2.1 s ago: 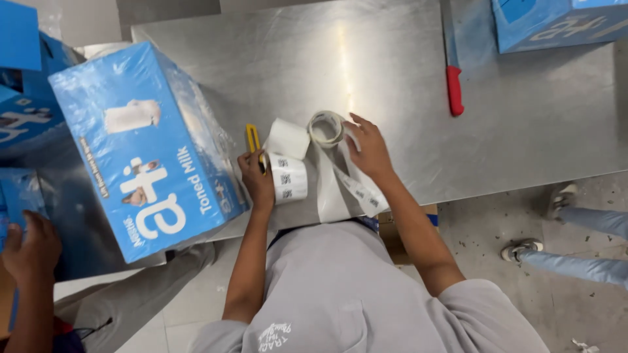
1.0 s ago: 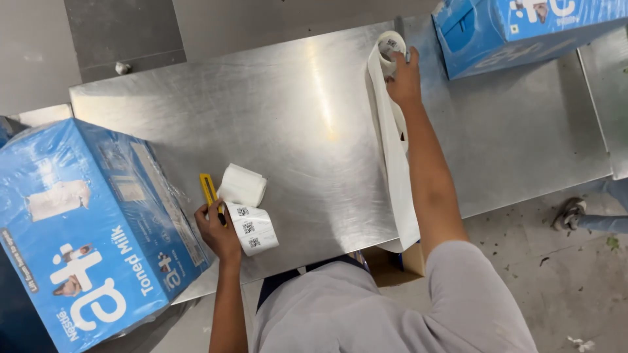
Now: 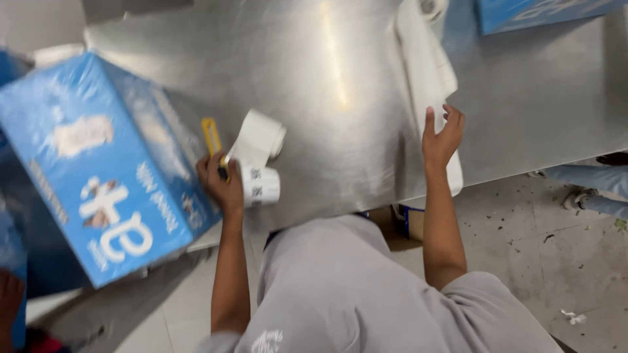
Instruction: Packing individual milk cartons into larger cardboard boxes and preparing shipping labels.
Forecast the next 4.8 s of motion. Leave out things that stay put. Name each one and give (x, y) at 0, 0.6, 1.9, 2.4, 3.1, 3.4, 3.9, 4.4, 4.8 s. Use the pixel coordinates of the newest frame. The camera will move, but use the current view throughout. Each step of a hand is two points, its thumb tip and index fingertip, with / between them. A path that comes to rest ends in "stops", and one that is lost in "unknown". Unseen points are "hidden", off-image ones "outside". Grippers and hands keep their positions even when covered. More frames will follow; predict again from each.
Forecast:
larger white label roll: (261, 136) (263, 129) (353, 127) (369, 124) (369, 106) (345, 125) (310, 197) (340, 161) (334, 176)
yellow box cutter: (214, 145) (185, 139) (204, 156) stops
white label backing paper strip: (442, 137) (427, 160) stops
left hand: (230, 160)/(222, 153) (216, 138)/(213, 129) (288, 159)/(284, 153) (346, 166)/(329, 116) (343, 146)/(338, 140) (325, 116)/(319, 119) (249, 99)/(236, 89) (277, 176)/(319, 175) (247, 162)/(318, 185)
right hand: (427, 109)/(443, 108) (263, 146)/(289, 129) (339, 164)/(346, 154) (356, 149)/(377, 139) (362, 113)/(365, 107) (354, 133)/(349, 129) (318, 186)/(317, 175) (342, 162)/(334, 174) (352, 175)/(339, 179)

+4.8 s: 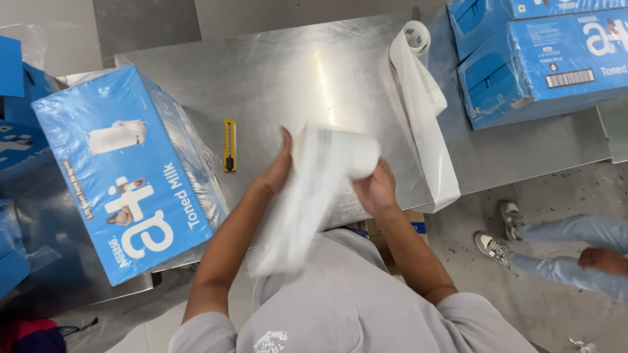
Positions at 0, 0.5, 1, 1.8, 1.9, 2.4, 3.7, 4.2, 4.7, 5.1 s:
larger white label roll: (351, 157) (360, 150) (334, 187) (363, 156) (363, 156) (334, 152) (264, 155) stops
smaller white label roll: (415, 38) (415, 38) (415, 38) (415, 38) (415, 38) (415, 38) (396, 88) (336, 26) (318, 79) (302, 60)
white label backing paper strip: (435, 157) (435, 157) (435, 157) (435, 157) (435, 157) (417, 181) (374, 189) (441, 183) (463, 171) (382, 238)
left hand: (273, 143)/(336, 167) (285, 151)/(329, 172) (321, 166)/(330, 170) (322, 160)/(313, 154) (336, 163)/(326, 151) (328, 171)/(338, 164) (375, 106)/(381, 100) (313, 12)/(321, 16) (275, 54)/(295, 55) (293, 81)/(299, 75)
right hand: (365, 162)/(354, 164) (364, 160)/(355, 159) (374, 161)/(347, 170) (405, 121)/(419, 119) (417, 127)/(446, 122) (377, 157)/(376, 142) (339, 242)/(321, 242) (416, 260)/(417, 249) (334, 97)/(347, 56) (341, 90)/(326, 97)

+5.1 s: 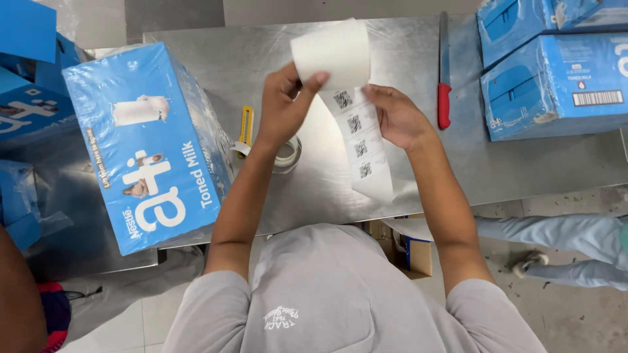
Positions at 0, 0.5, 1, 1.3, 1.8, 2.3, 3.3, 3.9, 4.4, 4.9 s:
smaller white label roll: (332, 56) (349, 98) (322, 120) (322, 126) (320, 153) (299, 185) (301, 224) (317, 212) (343, 210) (402, 273)
white label backing paper strip: (402, 224) (400, 213) (360, 202) (356, 201) (359, 197) (370, 198) (356, 211) (398, 222) (452, 224) (520, 247)
left hand: (321, 74)/(327, 69) (329, 139)/(338, 128) (315, 117)/(308, 100) (310, 119)/(300, 107) (324, 134)/(333, 113) (307, 167)/(321, 152) (316, 201)/(308, 202) (319, 182)/(316, 184) (359, 198)/(369, 198) (417, 251)/(415, 254)
right hand: (364, 89)/(349, 95) (366, 102)/(353, 102) (325, 115)/(321, 91) (335, 129)/(330, 124) (342, 140)/(345, 138) (327, 175)/(330, 168) (330, 189)/(345, 201) (368, 196)/(375, 189) (503, 177)/(481, 179) outside

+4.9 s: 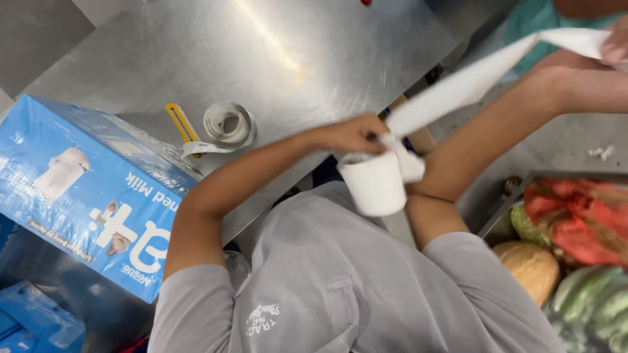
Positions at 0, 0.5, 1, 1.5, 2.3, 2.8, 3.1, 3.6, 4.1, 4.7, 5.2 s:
smaller white label roll: (374, 182) (398, 74) (371, 133) (277, 78) (284, 89) stops
white label backing paper strip: (486, 76) (401, 176) (426, 123) (445, 126) (347, 118) (388, 50) (325, 94) (328, 118) (283, 127) (345, 119) (340, 120)
left hand: (387, 150)/(388, 153) (376, 72)/(381, 71) (365, 118)/(369, 112) (266, 71)/(268, 67) (348, 95)/(334, 68) (382, 162)/(368, 122) (314, 116)/(311, 98) (322, 107)/(302, 85) (248, 112)/(261, 98) (366, 165)/(328, 111) (315, 135)/(327, 123)
right hand: outside/(621, 64) (382, 150)/(387, 138) (400, 120)/(394, 107) (410, 88)/(402, 83) (341, 120)/(345, 76) (377, 41)/(367, 36) (340, 97)/(346, 74) (341, 155)/(354, 100) (442, 132)/(444, 131) (344, 128)/(336, 119) (331, 125)/(336, 105)

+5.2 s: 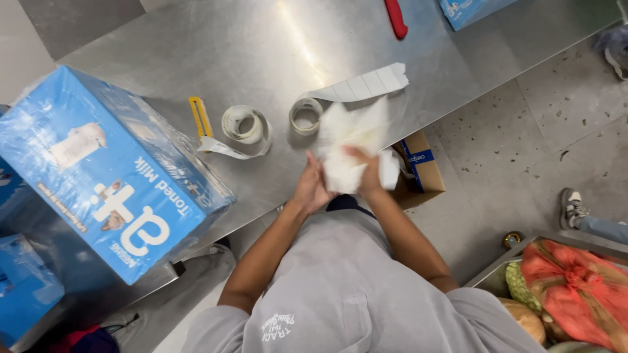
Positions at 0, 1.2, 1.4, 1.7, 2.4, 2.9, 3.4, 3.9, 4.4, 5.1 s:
larger white label roll: (243, 126) (243, 126) (243, 126) (243, 126) (243, 126) (243, 126) (243, 126) (243, 126) (166, 135) outside
smaller white label roll: (306, 116) (306, 116) (306, 116) (306, 116) (380, 37) (380, 8) stops
red-handled knife: (394, 14) (394, 14) (394, 14) (394, 14) (394, 14) outside outside outside stops
blue shrink-wrapped toned milk box: (108, 172) (108, 172) (108, 172) (108, 172) (108, 172) (108, 172) (108, 172) (108, 172) (108, 172) (74, 180)
white label backing paper strip: (353, 145) (412, 138) (425, 133) (372, 174) stops
left hand: (326, 155)/(339, 144) (303, 210)/(295, 198) (294, 214)/(286, 203) (282, 196)/(277, 184) (263, 184)/(262, 175) (258, 175)/(255, 164) (209, 167)/(195, 156) (206, 177)/(185, 164) (86, 244)/(62, 262) (90, 257)/(73, 265)
right hand: (344, 150)/(353, 131) (376, 151)/(392, 122) (386, 118)/(390, 113) (305, 120)/(313, 79) (376, 58)/(392, 15) (339, 29)/outside (411, 46)/(408, 18) (312, 75)/(314, 47) (231, 146)/(226, 133) outside

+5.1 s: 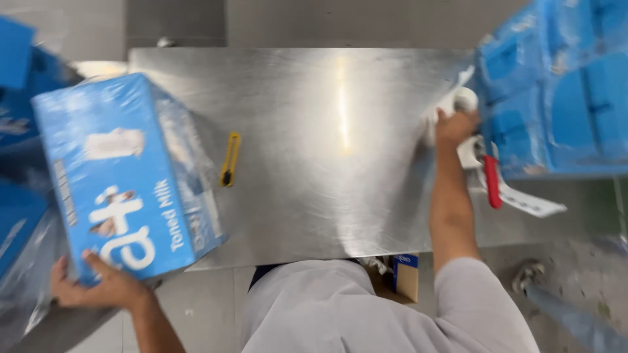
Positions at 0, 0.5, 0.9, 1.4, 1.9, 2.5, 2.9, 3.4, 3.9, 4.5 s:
larger white label roll: (459, 104) (445, 99) stops
yellow box cutter: (231, 160) (231, 160) (231, 160) (231, 160) (224, 143) (266, 203) (311, 207) (332, 193) (335, 139) (263, 68)
blue shrink-wrapped toned milk box: (126, 178) (126, 180) (146, 152) (157, 171) (178, 166) (176, 168) (227, 163) (266, 127) (266, 139) (226, 152)
left hand: (90, 261)/(67, 264) (97, 201)/(60, 201) (175, 50)/(150, 48) (187, 83)/(167, 83) (57, 244)/(65, 232) (63, 244)/(94, 214) (228, 235)/(210, 224) (205, 101)/(199, 93) (173, 148)/(164, 140) (244, 233)/(205, 222)
right hand: (434, 109)/(463, 113) (322, 263)/(319, 257) (312, 259)/(313, 249) (259, 216)/(268, 217) (233, 143)/(240, 141) (284, 205)/(277, 203) (316, 208)/(313, 205) (333, 190)/(335, 180) (331, 136)/(327, 129) (261, 80)/(259, 75)

